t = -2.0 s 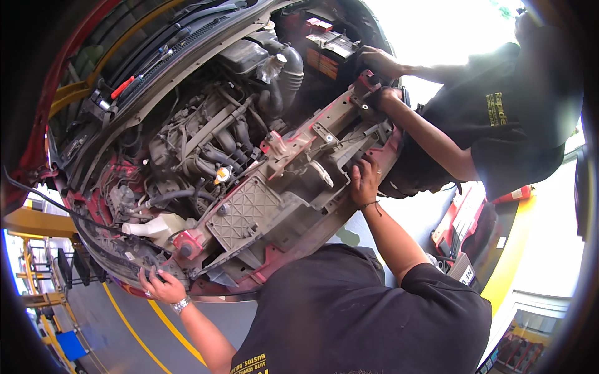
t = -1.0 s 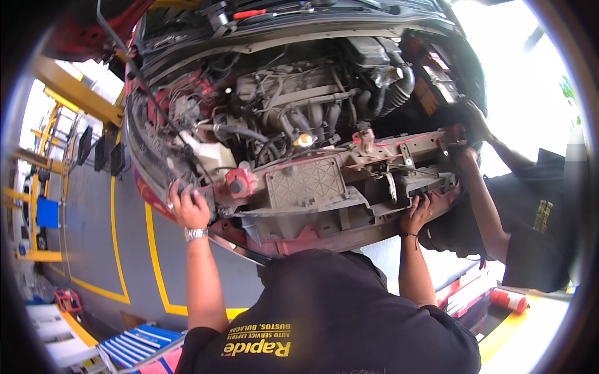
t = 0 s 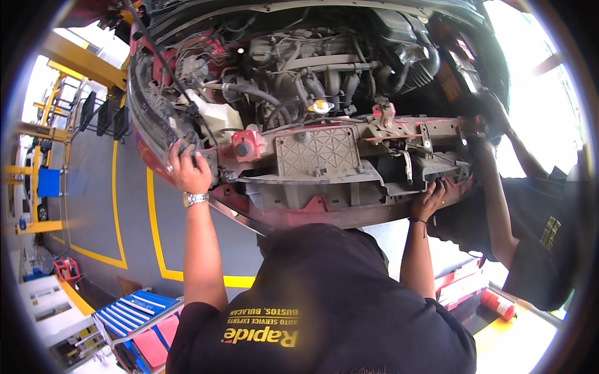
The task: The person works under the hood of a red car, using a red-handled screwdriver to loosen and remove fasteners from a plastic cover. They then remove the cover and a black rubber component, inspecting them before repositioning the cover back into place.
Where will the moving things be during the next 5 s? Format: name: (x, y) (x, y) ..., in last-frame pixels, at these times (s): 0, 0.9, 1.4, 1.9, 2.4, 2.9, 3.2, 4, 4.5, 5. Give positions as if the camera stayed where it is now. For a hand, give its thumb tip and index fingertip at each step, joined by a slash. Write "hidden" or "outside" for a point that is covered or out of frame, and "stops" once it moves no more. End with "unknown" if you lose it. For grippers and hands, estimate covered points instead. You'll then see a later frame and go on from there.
right hand: (432, 183)/(439, 180) (434, 184)/(439, 180) (340, 153)/(342, 133) (300, 138)/(310, 130) (306, 124)/(313, 120) (317, 194)/(294, 142) (321, 182)/(295, 141) (373, 182)/(374, 163) (388, 180)/(391, 171) (383, 183)/(388, 168)

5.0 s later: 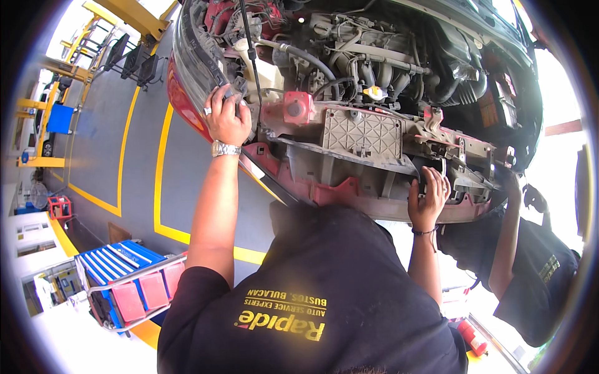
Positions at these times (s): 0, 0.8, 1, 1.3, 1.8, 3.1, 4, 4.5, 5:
left hand: (240, 103)/(238, 96) (230, 107)/(229, 94) (224, 110)/(224, 95) (228, 112)/(224, 95) (234, 104)/(228, 92) (290, 117)/(278, 107) (256, 241)/(253, 233) (262, 227)/(260, 224) (213, 186)/(212, 187)
right hand: (416, 182)/(425, 168) (399, 213)/(410, 201) (398, 214)/(410, 202) (398, 214)/(411, 202) (395, 211)/(407, 199) (395, 207)/(408, 193) stops

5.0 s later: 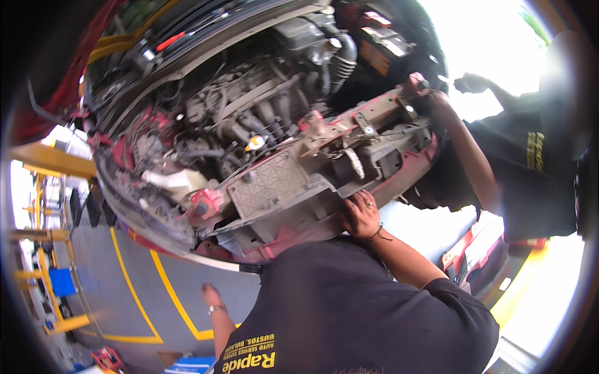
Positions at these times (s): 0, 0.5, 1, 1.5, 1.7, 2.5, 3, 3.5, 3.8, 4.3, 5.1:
left hand: (207, 282)/(208, 283) (226, 242)/(205, 235) (230, 237)/(209, 229) (229, 236)/(206, 229) (231, 241)/(205, 231) (241, 244)/(203, 233) (237, 242)/(204, 232) (234, 241)/(204, 232) (234, 244)/(203, 233) (232, 243)/(203, 232) (237, 241)/(203, 232)

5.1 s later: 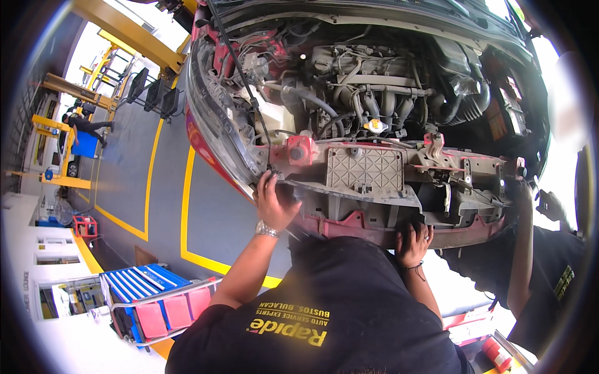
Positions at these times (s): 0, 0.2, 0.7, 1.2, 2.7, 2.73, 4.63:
left hand: (303, 202)/(273, 175) (303, 202)/(273, 174) (301, 203)/(271, 175) (301, 203)/(272, 175) (292, 206)/(266, 176) (291, 207)/(265, 176) (287, 201)/(262, 173)

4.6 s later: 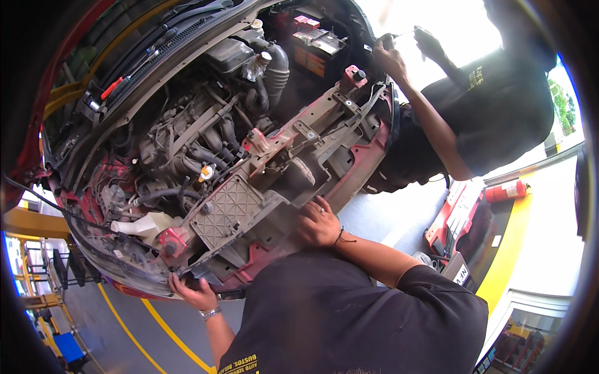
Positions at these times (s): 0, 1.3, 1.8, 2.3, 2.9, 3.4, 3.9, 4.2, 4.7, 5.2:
left hand: (203, 279)/(172, 274) (194, 251)/(171, 232) (193, 245)/(170, 227) (178, 221)/(174, 229) (176, 221)/(174, 228) (167, 215)/(171, 231) (192, 239)/(169, 226) (186, 232)/(170, 226) (184, 234)/(169, 228) (183, 242)/(167, 231)
right hand: (301, 231)/(298, 217) (277, 174)/(270, 160) (272, 169)/(270, 155) (217, 213)/(219, 191) (212, 208)/(217, 190) (213, 211)/(215, 194) (211, 214)/(212, 198) (210, 213)/(212, 197) (210, 213)/(213, 200) (205, 215)/(208, 201)

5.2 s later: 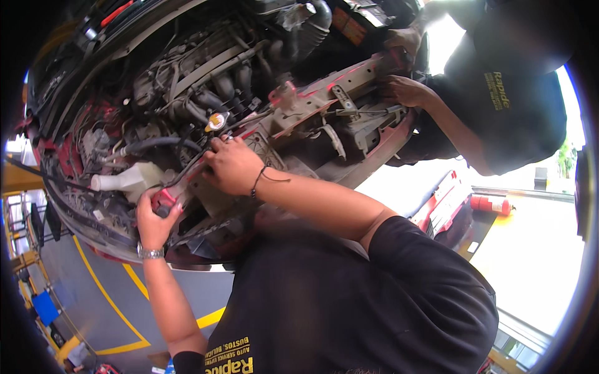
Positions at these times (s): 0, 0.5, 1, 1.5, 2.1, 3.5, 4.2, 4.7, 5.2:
left hand: (176, 206)/(157, 192) (172, 206)/(154, 195) (176, 206)/(157, 194) (180, 224)/(163, 189) (191, 216)/(177, 188) (180, 226)/(153, 190) (179, 226)/(184, 219) (184, 231)/(186, 223) (187, 230)/(185, 227)
right hand: (207, 176)/(211, 160) (202, 180)/(209, 163) (222, 222)/(215, 199) (261, 245)/(264, 239) (219, 206)/(219, 218) (308, 221)/(313, 215) (266, 229)/(258, 225) (260, 236)/(260, 231) (251, 234)/(255, 230)

